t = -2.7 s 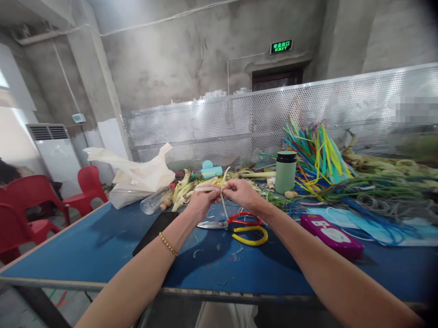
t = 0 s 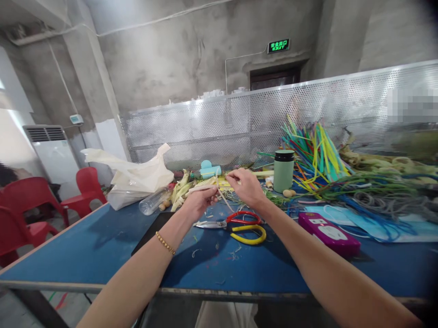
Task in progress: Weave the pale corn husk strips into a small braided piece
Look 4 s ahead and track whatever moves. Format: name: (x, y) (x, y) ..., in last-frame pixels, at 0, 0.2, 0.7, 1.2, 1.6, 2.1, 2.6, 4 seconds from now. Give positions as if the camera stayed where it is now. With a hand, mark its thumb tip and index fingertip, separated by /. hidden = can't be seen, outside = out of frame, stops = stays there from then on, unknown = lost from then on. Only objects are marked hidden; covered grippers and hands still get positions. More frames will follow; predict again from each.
left hand: (220, 189)/(219, 190) (219, 188)/(218, 189) (219, 190)/(219, 191) (222, 192)/(222, 188) (221, 190)/(220, 186) (223, 188)/(222, 191) (219, 187)/(216, 188) (217, 182)/(217, 181)
right hand: (229, 178)/(227, 180) (220, 187)/(220, 185) (223, 185)/(221, 186) (224, 186)/(222, 187) (223, 184)/(223, 184) (222, 187)/(222, 189) (222, 184)/(224, 192) (225, 177)/(224, 179)

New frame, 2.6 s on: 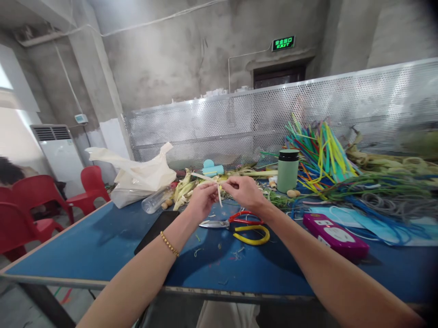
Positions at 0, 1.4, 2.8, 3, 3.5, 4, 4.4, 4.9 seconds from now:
right hand: (224, 184)/(226, 192) (228, 176)/(227, 178) (219, 192)/(218, 197) (220, 189)/(222, 197) (223, 186)/(221, 184) (225, 190)/(224, 193) (225, 186)/(224, 190) (224, 180)/(225, 187)

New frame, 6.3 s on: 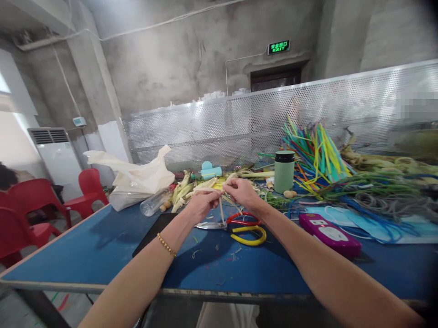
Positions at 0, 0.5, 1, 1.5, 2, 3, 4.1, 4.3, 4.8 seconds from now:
left hand: (225, 193)/(223, 198) (224, 194)/(222, 193) (225, 199)/(223, 203) (226, 199)/(222, 206) (228, 199)/(224, 203) (223, 193)/(219, 190) (222, 190)/(220, 189) (222, 190)/(222, 191) (227, 196)/(225, 196)
right hand: (223, 187)/(226, 193) (222, 194)/(225, 201) (223, 187)/(222, 190) (219, 190)/(218, 194) (219, 188)/(217, 191) (224, 191)/(223, 192) (222, 189)/(222, 193) (222, 185)/(223, 189) (223, 188)/(224, 193)

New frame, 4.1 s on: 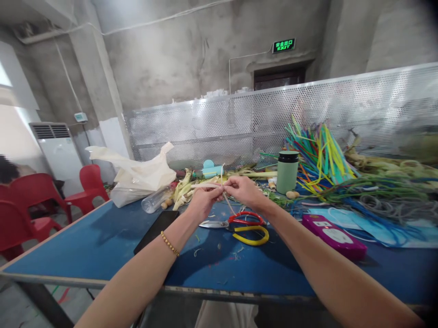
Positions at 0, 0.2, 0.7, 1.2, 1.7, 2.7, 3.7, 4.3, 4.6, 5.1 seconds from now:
left hand: (226, 188)/(223, 187) (225, 189)/(225, 190) (230, 194)/(227, 194) (225, 191)/(224, 191) (222, 189)/(220, 187) (222, 186)/(220, 186) (223, 189)/(219, 192) (224, 190)/(224, 191) (225, 191)/(224, 190) (226, 195)/(226, 197)
right hand: (225, 188)/(225, 191) (225, 184)/(226, 188) (225, 186)/(227, 191) (226, 182)/(229, 189) (222, 190)/(224, 198) (223, 188)/(223, 193) (221, 194)/(222, 200) (226, 188)/(224, 192) (226, 189)/(225, 193) (223, 186)/(221, 184)

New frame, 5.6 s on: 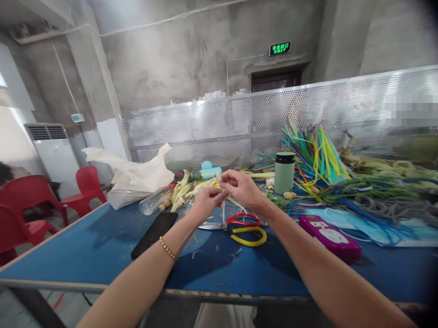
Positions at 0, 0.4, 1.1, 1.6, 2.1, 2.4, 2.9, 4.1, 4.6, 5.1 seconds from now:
pale corn husk braid: (224, 192) (220, 191) (218, 191) (218, 192) (218, 190) (217, 188) (212, 186) (212, 185) (213, 185) (218, 186)
left hand: (229, 193)/(226, 203) (226, 193)/(221, 198) (221, 188)/(219, 194) (220, 190)/(218, 197) (220, 192)/(220, 193) (221, 190)/(218, 193) (214, 186)/(212, 187) (213, 185)/(213, 184) (214, 186)/(214, 185) (220, 188)/(220, 190)
right hand: (221, 184)/(219, 185) (220, 186)/(220, 188) (223, 191)/(219, 190) (222, 191)/(219, 192) (223, 191)/(219, 191) (223, 190)/(218, 190) (228, 182)/(224, 183) (218, 192)/(221, 198) (217, 193)/(215, 196) (223, 187)/(223, 189)

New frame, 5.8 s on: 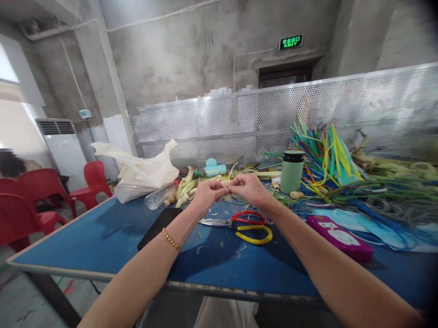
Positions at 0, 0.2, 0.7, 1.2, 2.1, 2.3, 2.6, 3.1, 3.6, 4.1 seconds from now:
left hand: (234, 189)/(227, 193) (228, 186)/(223, 191) (221, 183)/(217, 185) (220, 183)/(217, 184) (229, 190)/(224, 194) (230, 191)/(224, 195) (229, 190)/(224, 194) (230, 190)/(223, 196) (229, 192)/(223, 196) (228, 188)/(224, 189)
right hand: (230, 189)/(230, 190) (229, 185)/(230, 188) (228, 187)/(225, 184) (225, 188)/(221, 187) (227, 183)/(225, 185) (228, 184)/(225, 186) (228, 185)/(228, 187) (228, 184)/(228, 187) (227, 185)/(226, 187) (230, 182)/(229, 183)

